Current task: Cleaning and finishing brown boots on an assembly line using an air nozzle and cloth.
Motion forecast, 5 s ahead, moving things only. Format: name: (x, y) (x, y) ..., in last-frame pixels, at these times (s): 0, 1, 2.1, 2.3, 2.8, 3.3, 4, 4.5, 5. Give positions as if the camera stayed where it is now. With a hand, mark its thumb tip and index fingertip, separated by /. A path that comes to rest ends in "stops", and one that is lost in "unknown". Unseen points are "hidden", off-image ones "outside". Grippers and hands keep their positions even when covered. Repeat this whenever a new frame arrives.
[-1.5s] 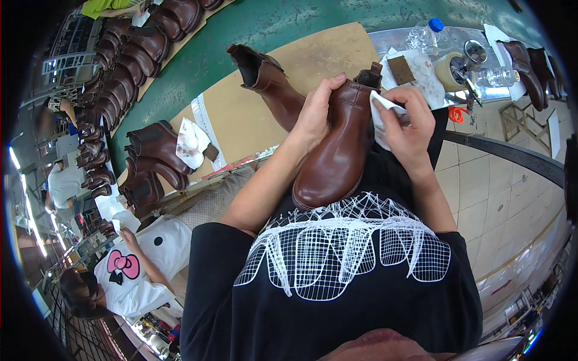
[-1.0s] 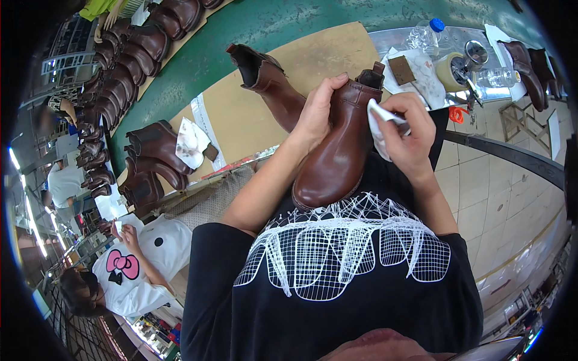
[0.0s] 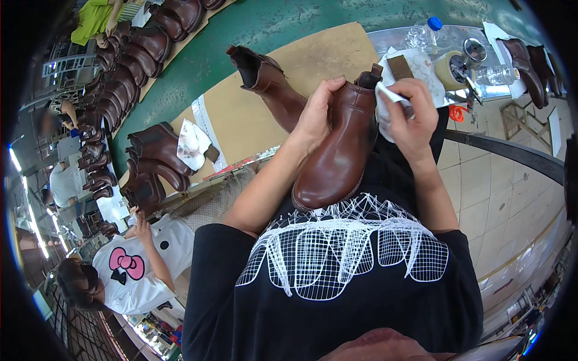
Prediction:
brown leather boot: (341, 144) (341, 147) (342, 77) (330, 71) stops
brown leather boot: (271, 88) (271, 88) (271, 88) (271, 88) (279, 93) (309, 135) (318, 145) (313, 153) (312, 152)
stained white cloth: (387, 106) (379, 106) (419, 117) (411, 119) (390, 119) (408, 125) (377, 127) (345, 154) (346, 138)
left hand: (335, 76)/(355, 87) (330, 73)/(356, 84) (333, 51)/(336, 56) (316, 57)/(314, 51) (267, 91)/(261, 84) (277, 78)/(281, 91) (313, 87)/(306, 105) (324, 89)/(299, 109) (323, 90)/(310, 115)
right hand: (390, 99)/(392, 92) (382, 86)/(382, 79) (422, 91)/(429, 90) (415, 91)/(420, 90) (396, 98)/(395, 88) (401, 87)/(389, 79) (359, 104)/(358, 98) (337, 138)/(332, 131) (341, 119)/(332, 108)

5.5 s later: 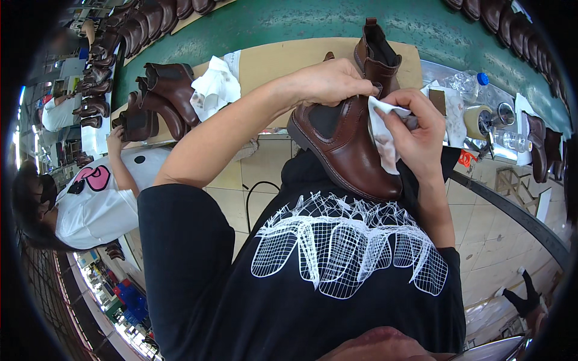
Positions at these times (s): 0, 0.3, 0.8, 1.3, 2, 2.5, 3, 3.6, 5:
stained white cloth: (384, 133) (380, 128) (484, 144) (480, 75) (480, 74) (478, 78) (450, 89) (483, 74) (393, 121)
clear plastic bottle with blue cap: (468, 85) (468, 85) (468, 85) (468, 85) (468, 85) (467, 85) (469, 70) (471, 84) (465, 81)
left hand: (375, 91)/(363, 107) (378, 90)/(361, 105) (341, 86)/(329, 108) (329, 83)/(323, 103) (327, 89)/(324, 106) (328, 88)/(323, 106) (324, 88)/(322, 105) (328, 86)/(323, 107) (363, 83)/(349, 101)
right hand: (385, 115)/(386, 108) (385, 113)/(387, 105) (494, 131)/(497, 124) (490, 79)/(492, 70) (483, 73)/(488, 72) (473, 75)/(486, 70) (485, 71)/(478, 64) (478, 73)/(491, 73) (394, 103)/(392, 104)

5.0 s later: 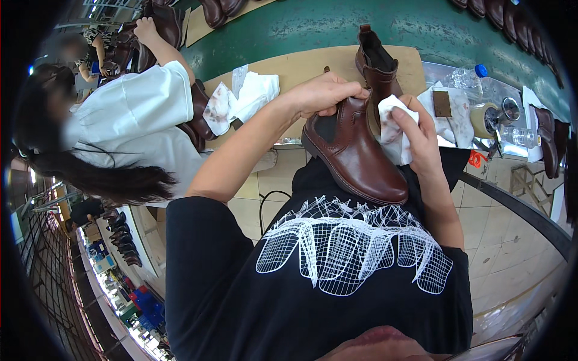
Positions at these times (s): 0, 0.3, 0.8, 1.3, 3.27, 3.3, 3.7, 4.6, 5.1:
brown leather boot: (353, 150) (353, 151) (355, 155) (355, 156) (356, 157) (355, 157) (356, 156) (363, 157) (362, 156)
stained white cloth: (395, 126) (393, 109) (378, 108) (377, 109) (368, 131) (368, 127) (365, 110) (370, 120) (375, 109)
left hand: (364, 91)/(352, 109) (367, 90)/(354, 110) (376, 91)/(371, 107) (378, 92)/(368, 108) (376, 91)/(362, 110) (375, 91)/(362, 109) (371, 90)/(362, 109) (374, 83)/(368, 107) (372, 83)/(367, 109)
right hand: (394, 109)/(393, 110) (384, 112)/(392, 103) (378, 126)/(371, 118) (382, 130)/(371, 122) (376, 141)/(367, 128) (376, 139)/(367, 126) (381, 120)/(372, 109) (377, 122)/(369, 113) (377, 114)/(372, 106)

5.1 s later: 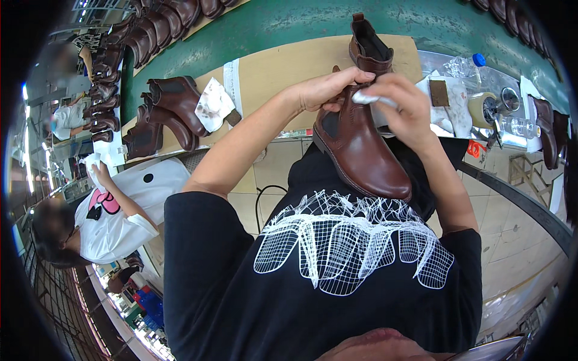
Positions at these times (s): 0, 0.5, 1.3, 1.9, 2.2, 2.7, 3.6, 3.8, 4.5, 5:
brown leather boot: (359, 147) (360, 149) (361, 141) (356, 142) (354, 140) (345, 133) (348, 133) (349, 134) (350, 139) (365, 142)
stained white cloth: (372, 98) (372, 90) (405, 111) (506, 89) (478, 54) (472, 57) (495, 63) (472, 54) (463, 85) (399, 101)
clear plastic bottle with blue cap: (464, 69) (464, 69) (464, 69) (464, 69) (464, 69) (462, 67) (472, 58) (461, 69) stops
left hand: (368, 71)/(363, 99) (351, 64)/(354, 101) (289, 59)/(342, 113) (300, 70)/(343, 96) (299, 68)/(339, 95) (291, 69)/(333, 95) (293, 67)/(333, 93) (295, 68)/(335, 95) (305, 66)/(338, 96) (348, 69)/(360, 88)
right hand: (374, 104)/(368, 95) (367, 97)/(363, 88) (404, 90)/(407, 80) (512, 84)/(520, 74) (486, 68)/(491, 48) (470, 61)/(485, 52) (492, 60)/(495, 59) (468, 58)/(480, 55) (485, 81)/(480, 66) (392, 105)/(394, 95)

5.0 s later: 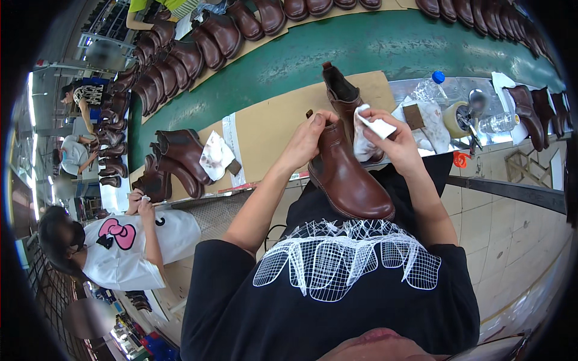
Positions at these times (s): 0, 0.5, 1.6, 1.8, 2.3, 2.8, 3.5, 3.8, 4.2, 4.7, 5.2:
brown leather boot: (347, 173) (350, 177) (353, 174) (353, 179) (359, 178) (348, 166) (330, 156) (280, 147) (298, 139) (306, 146) (306, 146)
stained white cloth: (370, 132) (379, 134) (348, 182) (356, 139) (353, 179) (402, 113) (416, 99) (425, 100) (424, 103) (420, 116) (420, 120)
left hand: (322, 113)/(337, 127) (330, 109)/(348, 126) (350, 118)/(349, 138) (346, 110)/(351, 134) (338, 101)/(356, 138) (317, 85)/(346, 119) (268, 87)/(309, 112) (223, 92)/(261, 114) (263, 108)/(280, 122) (267, 84)/(270, 89) (359, 4)/(361, 13)
right hand: (365, 137)/(365, 128) (373, 130)/(362, 111) (361, 173)/(355, 166) (369, 137)/(361, 132) (366, 165)/(359, 159) (392, 107)/(393, 99) (409, 91)/(410, 83) (419, 94)/(421, 86) (424, 105)/(426, 93) (438, 122)/(443, 125) (460, 175)/(473, 170)

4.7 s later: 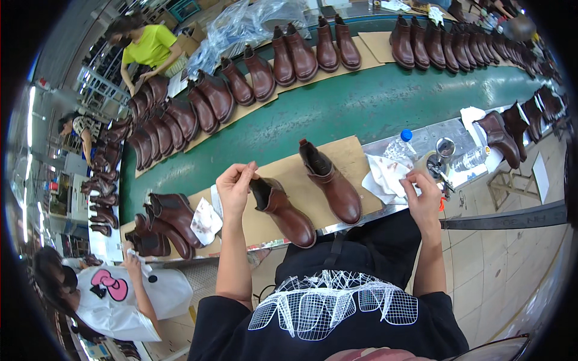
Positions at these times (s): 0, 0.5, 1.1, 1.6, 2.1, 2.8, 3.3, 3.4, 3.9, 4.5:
brown leather boot: (347, 45) (347, 45) (344, 43) outside (294, 80) (316, 102) (326, 116) (327, 115) (334, 132) (333, 134)
metal spray gun with cup: (441, 160) (441, 160) (441, 160) (443, 162) (441, 174) (478, 163) (470, 153) (475, 146) (458, 87) (448, 108)
left hand: (250, 162)/(253, 167) (332, 70)/(334, 78) (352, 54)/(350, 61) (296, 15)/(312, 17) (264, 99)/(312, 84) (278, 118)/(337, 114) (277, 130)/(338, 125) (277, 130)/(338, 126) (292, 138)/(343, 140) (283, 137)/(337, 138)
right hand: (406, 180)/(411, 182) (436, 219)/(448, 212) (424, 210)/(428, 203) (430, 200)/(439, 196) (441, 195)/(448, 190) (465, 186)/(468, 174) (451, 192)/(448, 179) (454, 185)/(454, 167) (446, 154)/(433, 125) (430, 174)/(427, 150)

